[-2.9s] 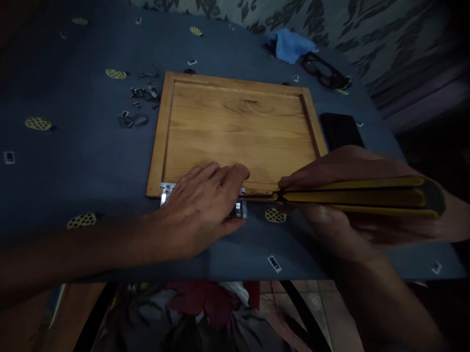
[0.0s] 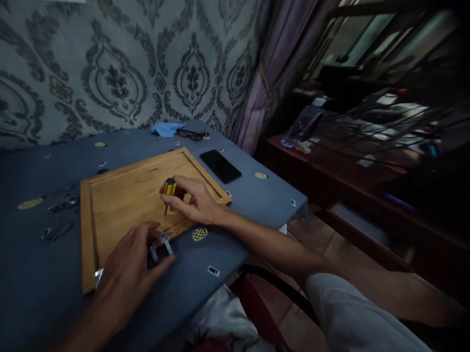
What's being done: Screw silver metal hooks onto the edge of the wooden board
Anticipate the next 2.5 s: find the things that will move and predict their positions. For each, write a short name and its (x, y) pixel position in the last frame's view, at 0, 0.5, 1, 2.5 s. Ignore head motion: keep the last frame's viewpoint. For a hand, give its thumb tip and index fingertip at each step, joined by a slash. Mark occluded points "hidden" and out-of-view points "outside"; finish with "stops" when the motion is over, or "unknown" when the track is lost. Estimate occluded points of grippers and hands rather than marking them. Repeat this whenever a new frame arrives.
yellow and black screwdriver: (169, 191) (172, 179) hidden (159, 219)
left hand: (169, 247)/(159, 229) (166, 248)/(158, 227) (167, 254)/(161, 229) (143, 235)/(132, 217)
right hand: (155, 198)/(172, 201) (160, 179)/(162, 174) unknown

